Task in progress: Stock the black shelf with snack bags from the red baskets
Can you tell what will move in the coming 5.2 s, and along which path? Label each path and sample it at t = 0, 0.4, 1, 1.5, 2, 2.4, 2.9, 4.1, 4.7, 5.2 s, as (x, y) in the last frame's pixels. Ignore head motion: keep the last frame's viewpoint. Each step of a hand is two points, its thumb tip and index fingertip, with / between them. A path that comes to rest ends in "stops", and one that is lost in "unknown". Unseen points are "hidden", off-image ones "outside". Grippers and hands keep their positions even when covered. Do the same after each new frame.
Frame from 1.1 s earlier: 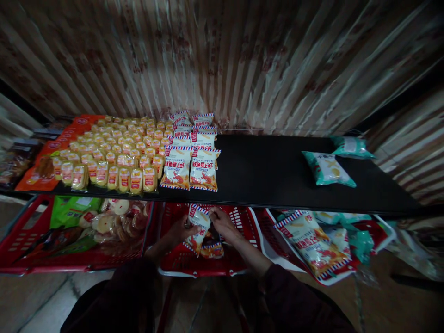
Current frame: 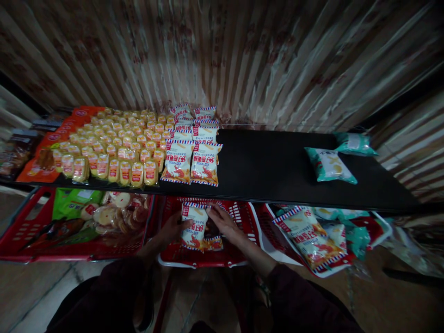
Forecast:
white shrimp snack bag with striped edges: (194, 226) (197, 224) (195, 222) (197, 219) (198, 216) (202, 217) (203, 208) (214, 207) (205, 210) (198, 213)
left hand: (196, 222)/(195, 216) (193, 218)/(196, 215) (188, 210)/(191, 215) (188, 210)/(190, 206) (201, 231)/(197, 212) (203, 230)/(200, 211) (201, 219)/(196, 199) (199, 227)/(204, 206) (208, 233)/(201, 203) (205, 226)/(201, 209)
right hand: (207, 210)/(204, 207) (201, 224)/(200, 207) (198, 229)/(203, 203) (199, 225)/(209, 200) (201, 225)/(212, 200) (204, 224)/(216, 198) (205, 219)/(218, 193) (220, 201)/(214, 193) (231, 203)/(213, 194) (216, 212)/(210, 199)

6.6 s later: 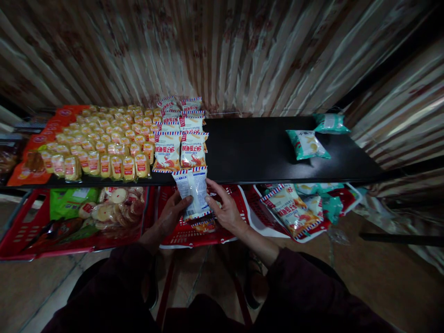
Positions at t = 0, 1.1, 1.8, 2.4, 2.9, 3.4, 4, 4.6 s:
white shrimp snack bag with striped edges: (194, 193) (210, 159) (223, 159) (228, 160) (219, 158) (202, 157) (205, 161) (196, 159)
left hand: (192, 197)/(193, 188) (205, 158)/(203, 150) (216, 172)/(216, 154) (221, 177)/(222, 157) (210, 178)/(213, 160) (196, 179)/(196, 162) (198, 181)/(198, 164) (193, 180)/(191, 164)
right hand: (207, 198)/(206, 180) (228, 166)/(220, 153) (220, 170)/(220, 161) (235, 162)/(231, 153) (224, 165)/(227, 151) (206, 167)/(214, 153) (209, 169)/(214, 155) (200, 168)/(208, 154)

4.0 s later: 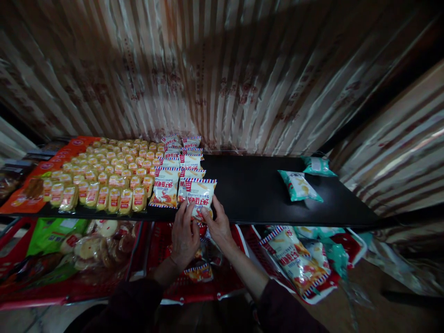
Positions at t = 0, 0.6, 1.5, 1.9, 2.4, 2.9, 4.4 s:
white shrimp snack bag with striped edges: (200, 199) (193, 196) (194, 194) (193, 192) stops
left hand: (192, 221)/(193, 203) (187, 219)/(186, 201) (188, 213)/(187, 196) (189, 213)/(187, 196) (188, 210)/(187, 194) (189, 209)/(188, 192) (189, 212)/(191, 196)
right hand: (203, 208)/(209, 193) (195, 206)/(203, 191) (194, 203)/(206, 186) (194, 202)/(205, 185) (194, 200)/(205, 184) (195, 200)/(206, 183) (194, 204)/(206, 187)

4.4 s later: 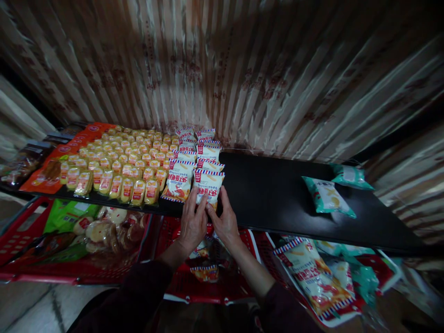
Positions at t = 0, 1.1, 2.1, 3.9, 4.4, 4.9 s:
left hand: (203, 210)/(207, 194) (205, 215)/(209, 197) (207, 225)/(215, 209) (205, 241)/(205, 235) unknown
right hand: (209, 204)/(222, 187) (209, 211)/(217, 191) (219, 218)/(219, 202) (214, 232)/(210, 238) (215, 237)/(206, 242) (217, 251)/(208, 239)

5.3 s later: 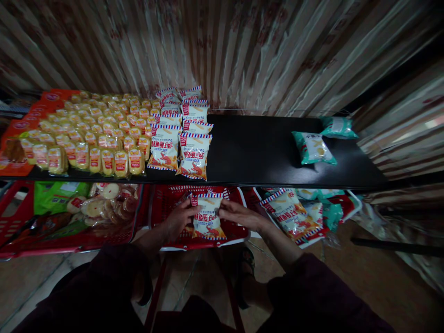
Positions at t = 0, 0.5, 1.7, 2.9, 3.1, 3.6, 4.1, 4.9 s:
white shrimp snack bag with striped edges: (208, 216) (211, 222) (221, 212) (204, 171) (202, 169) (206, 159) (216, 163) hidden
left hand: (204, 206)/(202, 202) (212, 218)/(210, 210) (215, 200)/(214, 199) unknown
right hand: (218, 208)/(209, 203) (203, 204)/(201, 203) (237, 186)/(236, 188) (212, 193)/(213, 167) (212, 184)/(213, 158) (210, 179)/(218, 154) (208, 190)/(229, 158) (250, 160)/(255, 144)

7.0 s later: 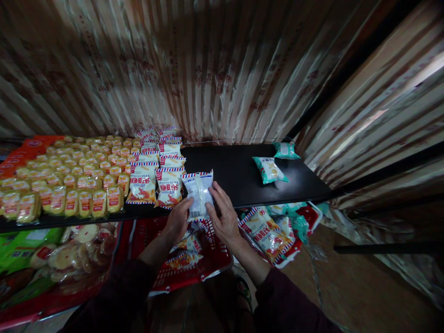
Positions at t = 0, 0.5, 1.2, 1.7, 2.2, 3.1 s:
white shrimp snack bag with striped edges: (199, 194) (203, 191) (210, 183) (210, 177) (204, 151) (198, 139)
left hand: (194, 198)/(201, 195) (198, 197)/(193, 183) (201, 199)/(201, 184) (206, 199)/(201, 183) (203, 163)/(197, 156) unknown
right hand: (209, 205)/(208, 188) (217, 200)/(210, 190) (215, 194)/(218, 182) (218, 183)/(216, 177) (210, 157)/(213, 152) (204, 144)/(204, 141)

